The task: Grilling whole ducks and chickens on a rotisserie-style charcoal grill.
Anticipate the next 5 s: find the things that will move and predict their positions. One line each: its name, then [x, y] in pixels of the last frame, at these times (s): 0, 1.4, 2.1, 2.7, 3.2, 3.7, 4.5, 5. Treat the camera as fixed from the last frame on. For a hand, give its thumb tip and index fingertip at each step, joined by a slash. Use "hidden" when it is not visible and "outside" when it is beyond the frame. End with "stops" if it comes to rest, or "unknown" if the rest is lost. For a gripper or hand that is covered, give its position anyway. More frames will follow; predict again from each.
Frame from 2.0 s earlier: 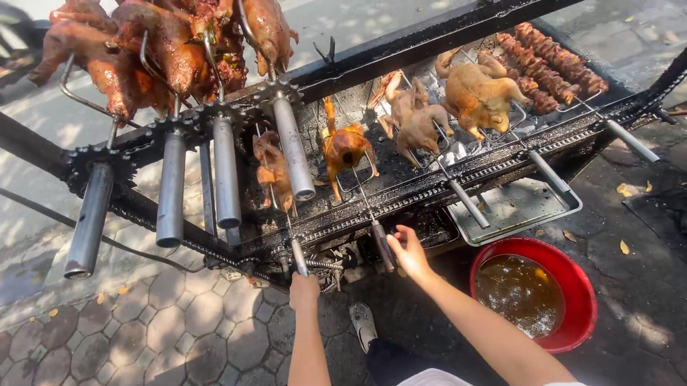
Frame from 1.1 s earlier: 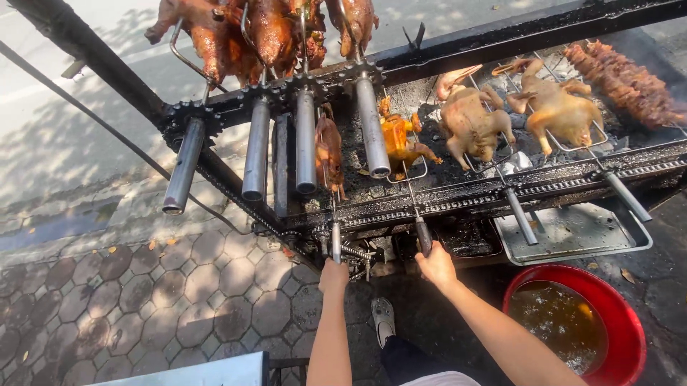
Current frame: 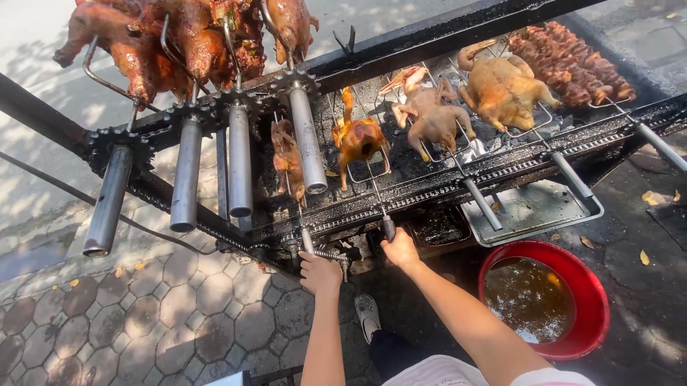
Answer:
reddish-brown duck on a metal spit: [288, 163] [298, 163] [286, 163] [291, 167] [287, 172] [286, 173] [283, 179] [281, 170]
small orange-yellow chicken on a dark-handled spit: [360, 140] [365, 138] [365, 140] [358, 146] [358, 148] [348, 170] [349, 161] [350, 158]
left hand: [333, 261]/[299, 253] [316, 267]/[305, 266] [318, 263]/[307, 262] [324, 274]/[298, 259] [322, 270]/[303, 260] [334, 268]/[319, 269] [326, 271]/[299, 259] [330, 265]/[298, 256]
right hand: [383, 241]/[390, 237] [384, 233]/[391, 230] [386, 246]/[390, 242] [389, 251]/[399, 244] [397, 250]/[410, 239] [402, 247]/[412, 241] [403, 244]/[415, 237] [396, 244]/[408, 236]

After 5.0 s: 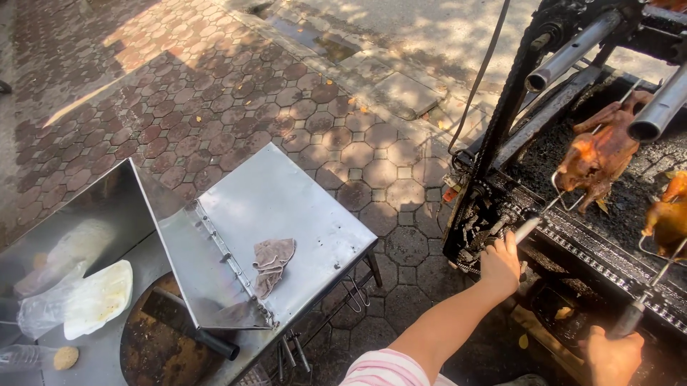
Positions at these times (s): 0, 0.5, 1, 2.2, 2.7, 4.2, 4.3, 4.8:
reddish-brown duck on a metal spit: [597, 158] [590, 155] [592, 160] [600, 155] [595, 176] [615, 160] [612, 159] [630, 163]
small orange-yellow chicken on a dark-handled spit: [670, 220] outside outside outside outside outside outside outside
left hand: [516, 264]/[505, 228] [508, 264]/[501, 249] [501, 261]/[494, 248] [499, 254]/[490, 239] [517, 258]/[505, 220] [501, 252]/[495, 238] [503, 252]/[499, 243] [531, 265]/[522, 222]
right hand: [595, 327]/[616, 338] [587, 326]/[609, 333] [582, 327]/[606, 334] [586, 317]/[605, 330] [589, 315]/[607, 330] [606, 318]/[623, 337] stops

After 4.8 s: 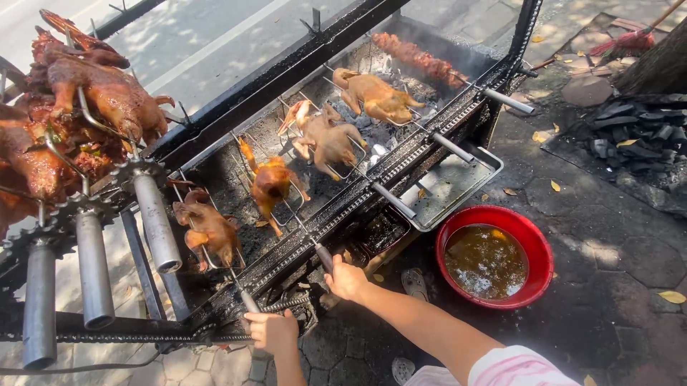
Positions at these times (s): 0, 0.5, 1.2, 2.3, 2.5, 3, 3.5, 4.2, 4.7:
reddish-brown duck on a metal spit: [209, 232] [211, 233] [205, 245] [207, 256] [210, 255] [206, 255] [198, 246] [215, 236] [206, 236]
small orange-yellow chicken on a dark-handled spit: [272, 184] [264, 189] [260, 201] [278, 219] [273, 225] [334, 244] [262, 195] stops
left hand: [285, 311]/[242, 316] [267, 330]/[239, 328] [267, 340]/[256, 346] [289, 319]/[253, 328] [290, 333]/[261, 333] [285, 337]/[271, 339] [279, 330]/[263, 338] [272, 324]/[252, 328] [264, 336]/[254, 336]
right hand: [326, 275]/[339, 265] [326, 275]/[338, 265] [320, 285]/[332, 273] [347, 270]/[358, 255] [349, 270]/[358, 259] [348, 269]/[356, 255] [330, 279]/[342, 262] [326, 278]/[337, 265] [326, 279]/[335, 265]

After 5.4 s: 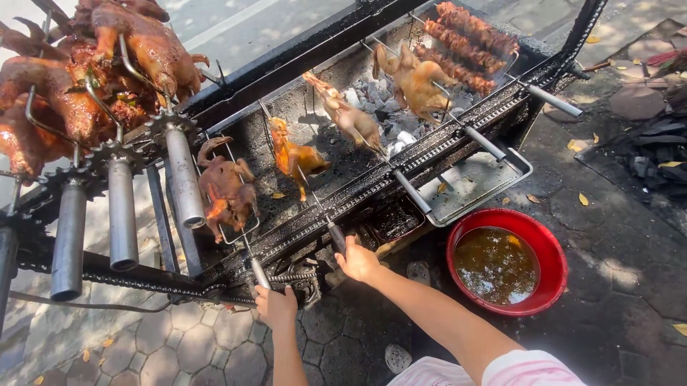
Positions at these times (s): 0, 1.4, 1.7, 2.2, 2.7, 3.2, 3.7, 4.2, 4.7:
reddish-brown duck on a metal spit: [227, 194] [226, 194] [230, 201] [228, 203] [234, 205] [235, 194] [230, 179] stops
left hand: [287, 287]/[254, 286] [273, 295]/[253, 302] [294, 296]/[254, 295] [285, 297]/[257, 295] [278, 294]/[270, 300] [278, 291]/[279, 298] [349, 316]/[348, 316] [431, 257]/[426, 255] [445, 303]/[438, 302]
right hand: [338, 256]/[349, 246] [337, 255]/[350, 247] [337, 258]/[351, 251] [337, 255]/[351, 251] [339, 256]/[352, 246] [343, 256]/[354, 251] [390, 246]/[388, 246] [479, 146]/[490, 132] [467, 165]/[468, 163]

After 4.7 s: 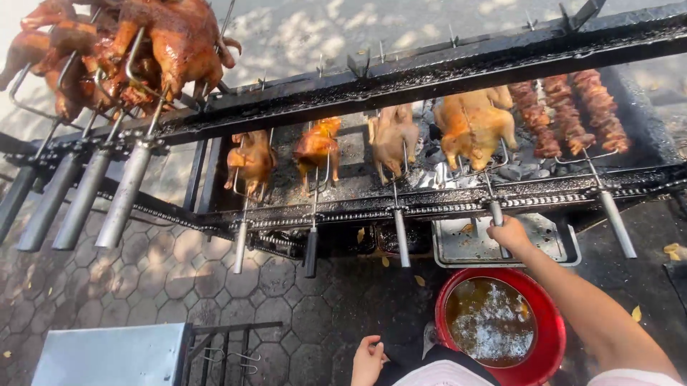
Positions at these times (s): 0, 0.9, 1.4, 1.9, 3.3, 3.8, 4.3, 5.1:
pale duck on a metal spit: [393, 137] [393, 137] [393, 137] [393, 137] [374, 118] [422, 107] [447, 109] [424, 105]
large golden duck on a metal spit: [473, 124] [590, 283] [597, 304] [626, 277] hidden hidden [613, 283] [560, 234]
left hand: [382, 345]/[380, 339] outside/[434, 385] outside outside [400, 224]/[390, 223] [436, 200]/[430, 196] [481, 223]/[468, 214] outside
right hand: [486, 231]/[491, 229] outside outside outside unknown

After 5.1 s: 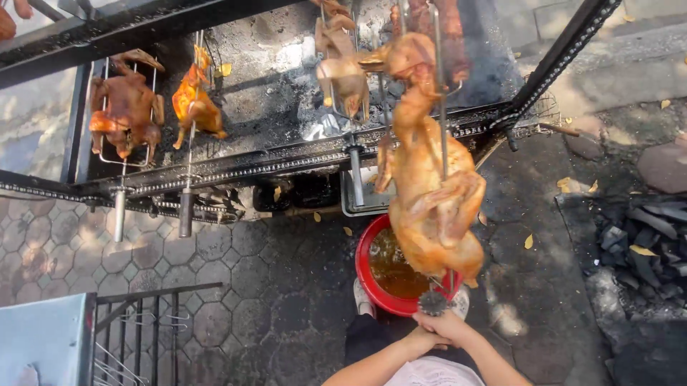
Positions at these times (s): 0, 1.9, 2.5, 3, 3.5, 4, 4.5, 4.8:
large golden duck on a metal spit: [432, 198] [376, 192] [365, 205] [366, 201] stops
thin metal poking tool: hidden hidden [412, 245] [404, 286] [357, 327] [370, 326] [380, 301] [383, 310]
left hand: [452, 343]/[453, 337] [370, 357]/[391, 376] [359, 360]/[380, 383] [361, 360]/[381, 384] [361, 363]/[381, 381] [361, 361]/[377, 377] [364, 362]/[386, 383] [362, 362]/[383, 385]

